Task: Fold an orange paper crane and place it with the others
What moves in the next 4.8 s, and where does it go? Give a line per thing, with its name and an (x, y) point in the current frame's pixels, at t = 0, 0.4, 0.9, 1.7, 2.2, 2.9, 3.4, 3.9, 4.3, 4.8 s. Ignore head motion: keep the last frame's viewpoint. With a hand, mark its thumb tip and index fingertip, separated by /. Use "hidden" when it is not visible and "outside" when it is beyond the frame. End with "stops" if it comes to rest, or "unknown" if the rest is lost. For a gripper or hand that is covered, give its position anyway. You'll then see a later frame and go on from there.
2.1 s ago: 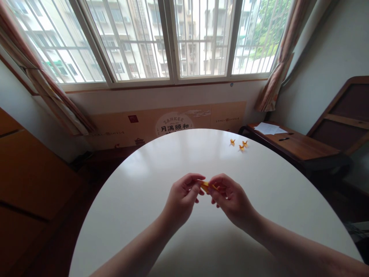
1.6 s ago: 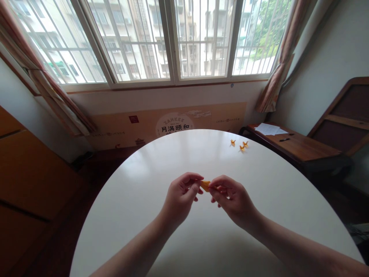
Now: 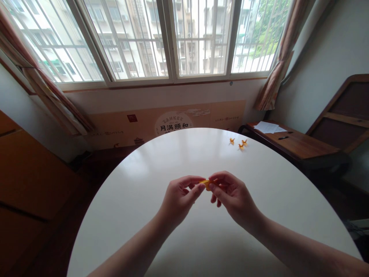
left hand: (206, 184)/(207, 183) (202, 183)/(205, 188) (205, 185)/(208, 187) (202, 183)/(207, 192) (202, 182)/(204, 197) (204, 186)/(207, 184) (205, 186)/(206, 184) (206, 187)/(205, 194) (205, 185)/(206, 193) (201, 184)/(202, 192)

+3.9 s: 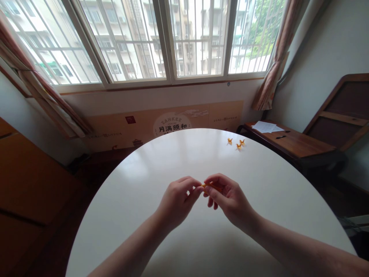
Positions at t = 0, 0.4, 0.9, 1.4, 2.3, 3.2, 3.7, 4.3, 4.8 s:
partly folded orange paper crane: (205, 186) (204, 185) (204, 185) (207, 180) (204, 186) (203, 186) (202, 190) (201, 193) (198, 190)
left hand: (203, 188)/(202, 195) (203, 185)/(204, 194) (198, 185)/(199, 193) (188, 174)/(189, 183) (202, 185)/(204, 184) (202, 182)/(204, 185) (203, 183)/(203, 189) (203, 184)/(203, 190) (200, 183)/(196, 191)
right hand: (205, 188)/(205, 186) (205, 187)/(204, 184) (205, 188)/(205, 185) (209, 179)/(209, 178) (205, 185)/(207, 186) (202, 186)/(202, 192) (201, 189)/(200, 196) (200, 191)/(199, 201) (197, 198)/(196, 207)

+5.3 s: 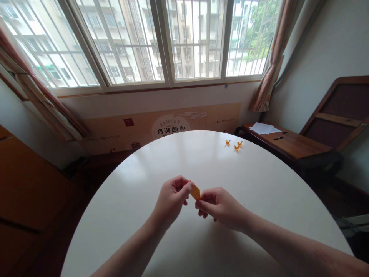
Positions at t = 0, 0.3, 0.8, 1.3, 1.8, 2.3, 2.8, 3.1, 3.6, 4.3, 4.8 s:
partly folded orange paper crane: (195, 192) (192, 189) (201, 197) (201, 200) (199, 197) (199, 196) (201, 207) (202, 208) (208, 192) (201, 191) (202, 189)
left hand: (195, 183)/(193, 190) (191, 179)/(189, 186) (200, 190)/(199, 196) (199, 189)/(198, 197) (200, 186)/(198, 194) (201, 187)/(198, 193) (200, 198)/(199, 201) (201, 199)/(200, 202) (206, 197)/(207, 198) (202, 193)/(202, 199) (207, 193)/(203, 201)
right hand: (196, 205)/(197, 212) (197, 202)/(195, 206) (199, 191)/(201, 194) (201, 194)/(202, 201) (203, 193)/(204, 199) (199, 192)/(201, 197) (200, 196)/(200, 200) (201, 196)/(201, 201) (208, 182)/(208, 187) (200, 190)/(200, 194) (201, 186)/(201, 193)

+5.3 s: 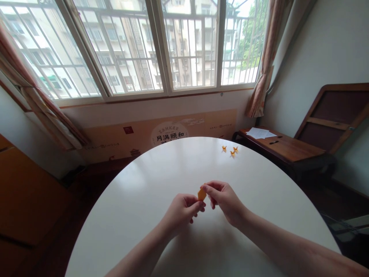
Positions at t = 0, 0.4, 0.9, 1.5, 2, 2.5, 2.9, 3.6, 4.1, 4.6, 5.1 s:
left hand: (205, 203)/(205, 211) (197, 195)/(198, 201) (198, 196)/(198, 192) (197, 193)/(197, 192) (196, 195)/(200, 192) (197, 195)/(202, 193) (198, 196)/(200, 196) (199, 194)/(198, 194) (202, 194)/(200, 196) (202, 196)/(201, 197) (200, 194)/(199, 195)
right hand: (202, 186)/(200, 192) (205, 181)/(205, 188) (203, 188)/(203, 193) (198, 193)/(196, 196) (199, 191)/(198, 195) (199, 189)/(198, 195) (198, 192)/(196, 198) (198, 194)/(195, 198) stops

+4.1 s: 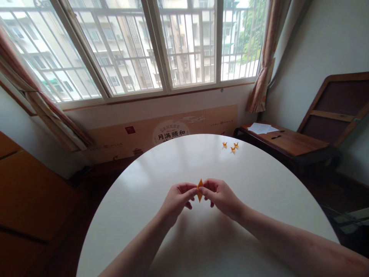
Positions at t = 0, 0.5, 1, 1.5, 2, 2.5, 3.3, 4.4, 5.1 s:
right hand: (199, 189)/(198, 193) (199, 190)/(198, 193) (198, 190)/(197, 192) (199, 187)/(199, 192) (200, 190)/(199, 194) (199, 189)/(199, 194) (200, 189)/(199, 193) (195, 197)/(198, 198) (199, 188)/(199, 190)

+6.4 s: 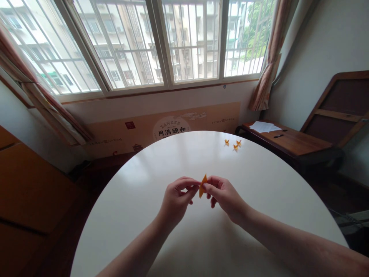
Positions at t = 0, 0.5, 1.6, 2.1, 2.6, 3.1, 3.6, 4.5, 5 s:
left hand: (199, 187)/(202, 187) (201, 186)/(197, 182) (197, 188)/(201, 189) (200, 189)/(198, 190) (201, 189)/(197, 189) (200, 191)/(196, 190) (203, 190)/(193, 191) (206, 194)/(202, 198) (203, 189)/(200, 191)

